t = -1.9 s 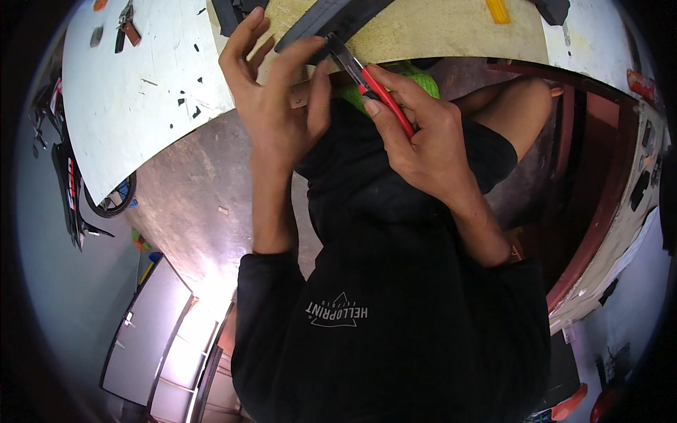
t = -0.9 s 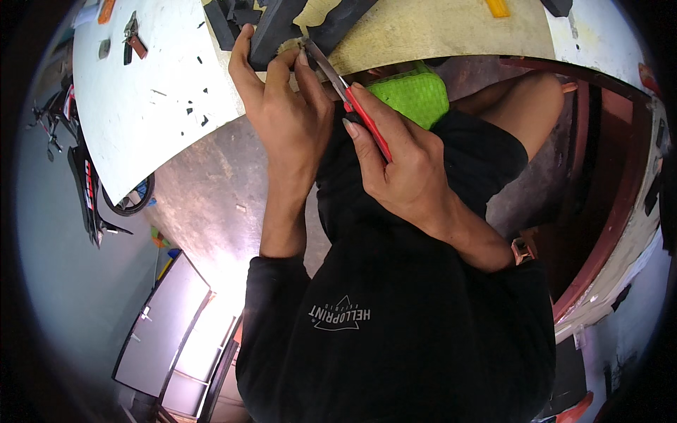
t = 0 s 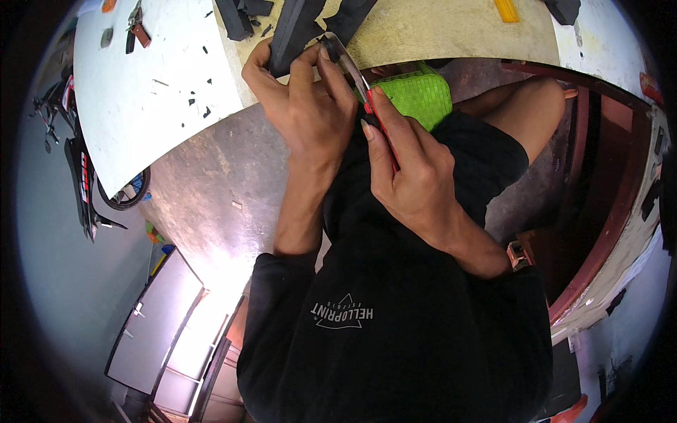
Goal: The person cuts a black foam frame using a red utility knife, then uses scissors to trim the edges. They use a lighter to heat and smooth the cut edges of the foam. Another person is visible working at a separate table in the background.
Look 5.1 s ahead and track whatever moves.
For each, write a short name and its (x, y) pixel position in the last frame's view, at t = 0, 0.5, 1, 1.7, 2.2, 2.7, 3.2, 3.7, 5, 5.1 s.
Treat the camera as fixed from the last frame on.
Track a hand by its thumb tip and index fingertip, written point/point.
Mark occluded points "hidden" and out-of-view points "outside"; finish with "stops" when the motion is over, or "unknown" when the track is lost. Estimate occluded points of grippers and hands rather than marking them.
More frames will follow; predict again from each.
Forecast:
red utility knife: (366, 102) (375, 109) (372, 107) (371, 104) (366, 109) (368, 102) (404, 102) (392, 96) outside outside
black foam frame: (317, 17) (319, 20) (317, 19) (319, 16) (308, 25) (286, 17) (299, 6) (303, 0) outside outside
left hand: (322, 56)/(316, 47) (323, 63)/(316, 50) (321, 60)/(313, 51) (323, 60)/(317, 53) (316, 76)/(306, 69) (314, 61)/(305, 62) (322, 55)/(313, 53) (323, 56)/(310, 46) (315, 37)/(308, 34) (315, 36)/(309, 33)
right hand: (372, 133)/(374, 94) (379, 139)/(381, 99) (377, 136)/(379, 97) (376, 132)/(378, 94) (378, 150)/(379, 108) (379, 138)/(378, 98) (409, 135)/(413, 91) (406, 133)/(399, 80) (418, 2)/outside outside

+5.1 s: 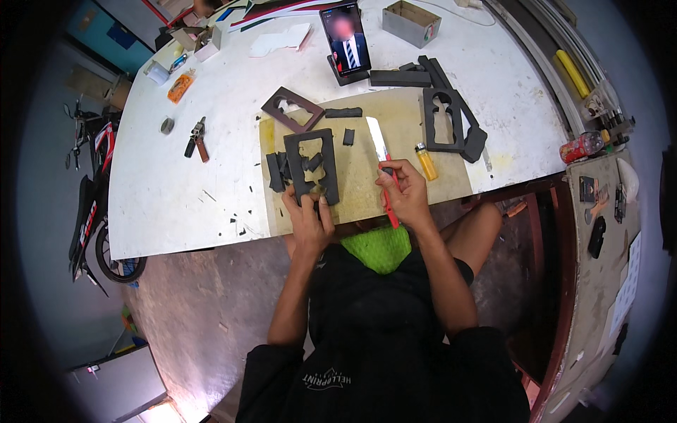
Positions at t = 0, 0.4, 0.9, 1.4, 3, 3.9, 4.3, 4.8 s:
red utility knife: (386, 169) (385, 170) (387, 169) (387, 166) (380, 160) (377, 156) (371, 161) (372, 158)
black foam frame: (312, 167) (315, 165) (325, 166) (329, 170) (306, 173) stops
right hand: (381, 175)/(379, 167) (379, 175)/(377, 165) (380, 174)/(380, 165) (383, 173)/(392, 153) (387, 185)/(388, 166) (382, 184)/(386, 172) stops

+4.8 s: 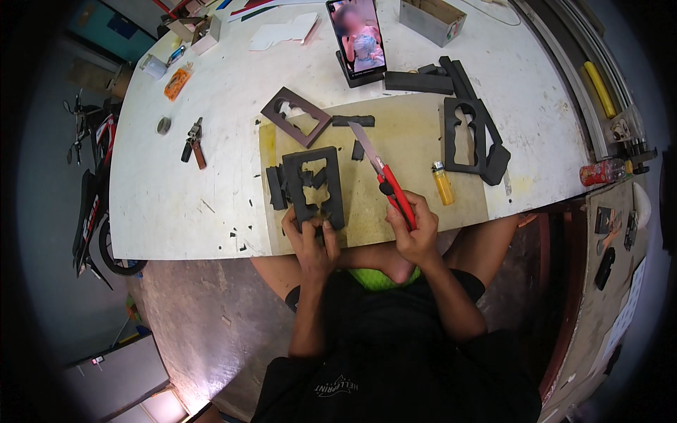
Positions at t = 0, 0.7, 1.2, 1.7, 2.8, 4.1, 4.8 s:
red utility knife: (385, 177) (383, 178) (385, 175) (395, 254) (374, 244) (370, 242) (376, 254)
black foam frame: (314, 187) (314, 187) (314, 187) (336, 180) (342, 183) (341, 188) (335, 189)
left hand: (324, 223)/(320, 221) (325, 222)/(320, 221) (325, 222)/(319, 220) (336, 223)/(331, 215) (344, 225)/(338, 219) (342, 229)/(337, 225) (339, 230)/(334, 227)
right hand: (391, 209)/(396, 194) (390, 210)/(396, 194) (393, 207)/(398, 189) (414, 275)/(413, 256) (390, 272)/(389, 247) (388, 269)/(385, 245) (394, 282)/(392, 260)

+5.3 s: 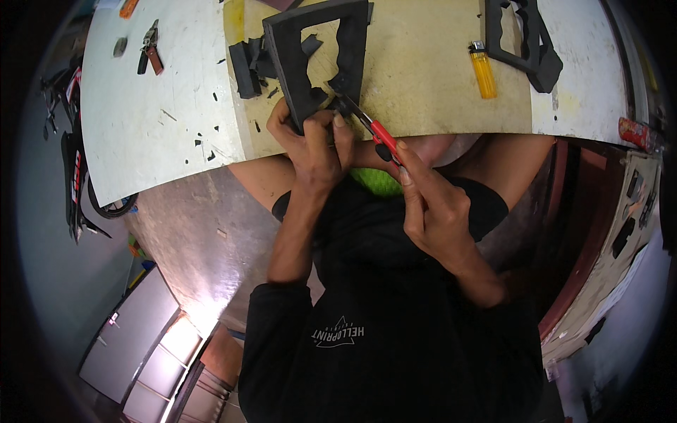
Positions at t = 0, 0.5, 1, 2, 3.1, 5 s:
red utility knife: (379, 133) (380, 142) (374, 139) (381, 150) (382, 148) (375, 158)
black foam frame: (319, 61) (328, 67) (321, 69) (346, 69) (352, 64) (308, 68)
right hand: (405, 177)/(404, 141) (406, 180)/(402, 149) (402, 178)/(399, 145) (398, 193)/(404, 162) (400, 189)/(406, 156) (394, 196)/(397, 166)

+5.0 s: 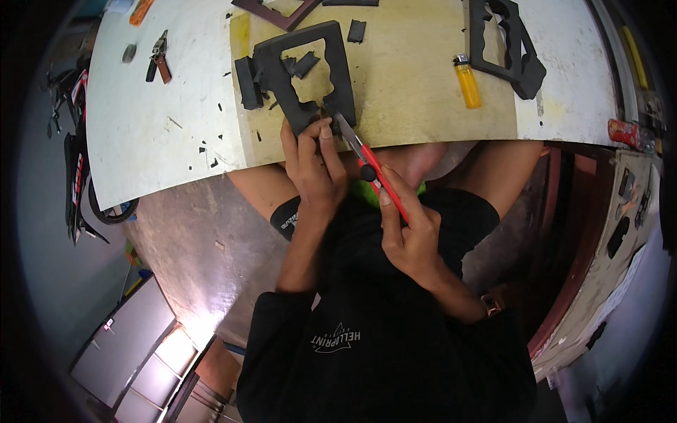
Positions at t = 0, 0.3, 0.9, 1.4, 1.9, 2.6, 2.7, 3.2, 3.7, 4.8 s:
red utility knife: (367, 162) (367, 154) (364, 149) (368, 153) (370, 149) (372, 149) (373, 152) (390, 166) (495, 160) (483, 154)
black foam frame: (307, 78) (314, 78) (301, 81) (305, 83) (306, 78) (306, 82) (306, 88) (298, 91) (406, 216) (323, 107)
left hand: (327, 128)/(324, 123) (332, 130)/(326, 118) (325, 124)/(321, 121) (326, 125)/(323, 122) (307, 125)/(301, 122) (315, 132)/(293, 109) (313, 136)/(292, 118) (312, 134)/(292, 119) (357, 189)/(354, 189) (353, 170)/(328, 140)
right hand: (385, 198)/(387, 169) (385, 192)/(388, 163) (384, 186)/(387, 157) (385, 194)/(388, 162) (386, 186)/(389, 157) (391, 188)/(393, 157) (392, 188)/(394, 156) (413, 204)/(420, 169) (463, 171)/(452, 155) (489, 172)/(443, 149)

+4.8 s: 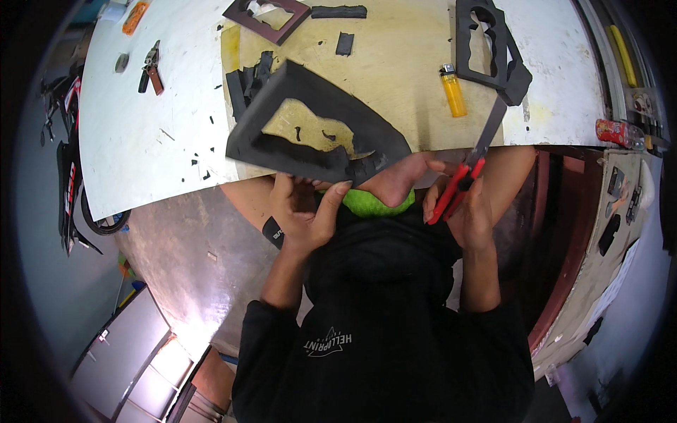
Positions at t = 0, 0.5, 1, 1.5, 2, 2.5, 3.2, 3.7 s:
red utility knife: (470, 165) (443, 192) (420, 197) (418, 207) (404, 206) (402, 197) (368, 184) (365, 171)
black foam frame: (312, 125) (311, 112) (314, 105) (302, 112) (294, 150) (304, 124) (304, 113) (310, 100)
left hand: (343, 186)/(317, 157) (337, 176)/(312, 150) (333, 164)/(313, 137) (328, 162)/(311, 132) (335, 165)/(308, 146) (331, 148)/(314, 132) (323, 142)/(310, 125) (324, 138)/(314, 120)
right hand: (476, 182)/(430, 162) (444, 204)/(417, 190) (432, 204)/(402, 202) (425, 221)/(402, 209) (408, 221)/(397, 211) (402, 211)/(398, 194) (371, 198)/(373, 171) (367, 185)/(374, 157)

